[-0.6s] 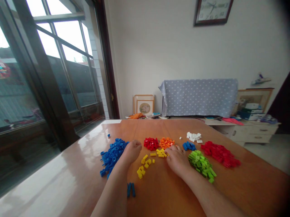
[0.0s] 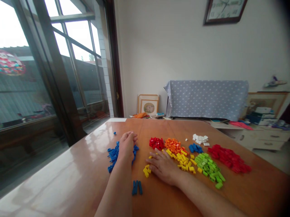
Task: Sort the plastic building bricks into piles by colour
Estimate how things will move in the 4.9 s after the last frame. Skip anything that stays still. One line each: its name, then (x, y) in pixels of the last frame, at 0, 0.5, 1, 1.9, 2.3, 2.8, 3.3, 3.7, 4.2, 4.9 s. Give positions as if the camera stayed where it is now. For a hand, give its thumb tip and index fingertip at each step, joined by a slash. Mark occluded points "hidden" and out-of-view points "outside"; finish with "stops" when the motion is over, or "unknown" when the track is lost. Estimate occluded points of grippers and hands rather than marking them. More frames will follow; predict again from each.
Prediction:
pile of yellow bricks: (174, 160) (180, 158) (182, 161) (171, 151) (168, 150) (195, 158) (195, 158) (189, 156) hidden hidden
pile of blue bricks: (116, 156) (116, 156) (116, 156) (124, 154) (128, 154) (143, 153) (163, 157) (171, 159) (172, 162) (164, 152)
pile of lime green bricks: (209, 168) (209, 168) (209, 168) (209, 168) (209, 168) (209, 168) (207, 161) (205, 156) (203, 154) (201, 155)
small pile of red bricks: (157, 143) (157, 143) (157, 143) (157, 143) (157, 143) (157, 143) (157, 143) (157, 143) (154, 137) (157, 139)
left hand: (135, 132)/(134, 132) (136, 132)/(136, 133) (118, 132)/(117, 132) (115, 141)/(108, 142) (127, 140)/(124, 141) (143, 142)/(138, 141) (158, 141)/(153, 140) (167, 141)/(162, 140) (165, 132)/(167, 136) (121, 125)/(121, 127)
right hand: (153, 165)/(148, 160) (144, 179)/(140, 165) (146, 178)/(143, 169) (177, 155)/(175, 153) (181, 150)/(181, 147) (152, 189)/(151, 163) (199, 153)/(202, 145) (189, 151)/(191, 144) (175, 143)/(172, 140) (172, 152)/(170, 147)

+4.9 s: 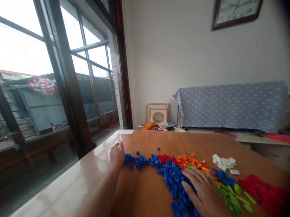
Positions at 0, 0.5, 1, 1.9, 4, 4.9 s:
pile of blue bricks: (174, 181) (170, 173) (170, 173) (176, 183) (178, 188) (181, 191)
pile of lime green bricks: (229, 196) (203, 173) (210, 179) (227, 191) (219, 194) outside
large pile of red bricks: (267, 193) (267, 193) (267, 193) (267, 193) (265, 196) (218, 204)
small pile of red bricks: (166, 159) (166, 159) (166, 159) (179, 159) (180, 156) (180, 156)
left hand: (124, 142)/(124, 143) (121, 140)/(123, 145) (132, 141)/(137, 147) (167, 147)/(174, 156) (171, 160)/(171, 162) (181, 169)/(178, 164)

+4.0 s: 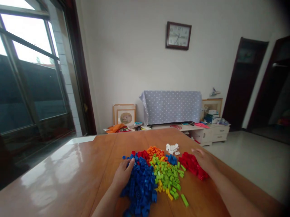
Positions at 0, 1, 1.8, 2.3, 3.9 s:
pile of blue bricks: (140, 184) (142, 185) (139, 173) hidden hidden
pile of lime green bricks: (168, 175) (166, 195) (163, 170) hidden hidden
large pile of red bricks: (193, 165) (169, 182) (168, 179) hidden hidden
pile of white bricks: (173, 148) (173, 148) (173, 148) (166, 153) hidden
heap of mixed-colour bricks: hidden hidden hidden (155, 163) (155, 171)
left hand: (134, 160)/(134, 162) (142, 166)/(140, 162) (129, 147)/(127, 149) (144, 143)/(145, 144) unknown
right hand: (193, 151)/(195, 151) (151, 168)/(148, 159) (178, 138)/(177, 142) (157, 142)/(155, 142) (147, 151)/(150, 153)

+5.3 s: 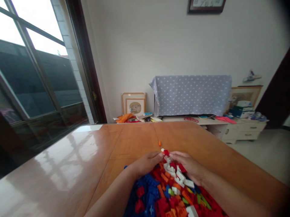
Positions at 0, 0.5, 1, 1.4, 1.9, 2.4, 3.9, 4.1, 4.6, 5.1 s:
heap of mixed-colour bricks: (168, 190) (154, 193) (159, 187) (160, 203) outside (159, 209) outside outside (161, 207) outside
left hand: (164, 154)/(169, 160) (156, 164)/(155, 171) (143, 149)/(144, 152) (148, 151)/(151, 156) (146, 149)/(148, 153) (143, 160)/(147, 165) outside/(128, 208) outside/(145, 197) outside/(151, 188) outside/(140, 189)
right hand: (171, 155)/(167, 157) (165, 199)/(157, 193) (156, 145)/(155, 142) (153, 173)/(149, 175) outside/(158, 208) outside outside/(198, 187) (182, 201)/(184, 175) (164, 175)/(164, 165) outside/(155, 209)

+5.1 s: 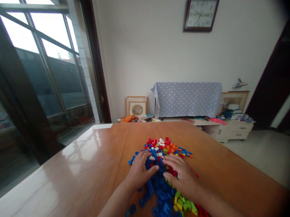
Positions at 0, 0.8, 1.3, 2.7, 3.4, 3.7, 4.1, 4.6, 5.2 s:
heap of mixed-colour bricks: (163, 172) (162, 164) (160, 167) (157, 167) (164, 166) (161, 165) (167, 167) (166, 164) (163, 163)
left hand: (157, 167)/(154, 155) (147, 155)/(150, 157) (140, 150)/(146, 151) unknown
right hand: (166, 177)/(163, 163) (154, 184)/(148, 174) (158, 152)/(157, 148) (154, 150)/(153, 147) (130, 190)/(132, 181) (151, 160)/(148, 156) (188, 176)/(188, 161) (180, 196)/(180, 166) (169, 162)/(165, 154)

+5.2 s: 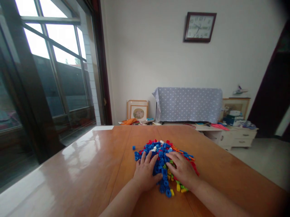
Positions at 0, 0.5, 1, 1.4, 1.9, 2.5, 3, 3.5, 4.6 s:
left hand: (161, 177)/(159, 156) (161, 171)/(158, 157) (160, 169)/(157, 157) (158, 169)/(156, 156) (158, 170)/(155, 155) (153, 165)/(142, 146) (152, 163)/(145, 149) (152, 161)/(152, 154) (163, 185)/(159, 159)
right hand: (170, 163)/(166, 155) (165, 143)/(161, 139) (175, 173)/(177, 153) (172, 166)/(173, 154) (170, 158)/(168, 152) (145, 152)/(145, 152) (158, 157)/(159, 155) (171, 155)/(169, 149) (177, 153)/(177, 150)

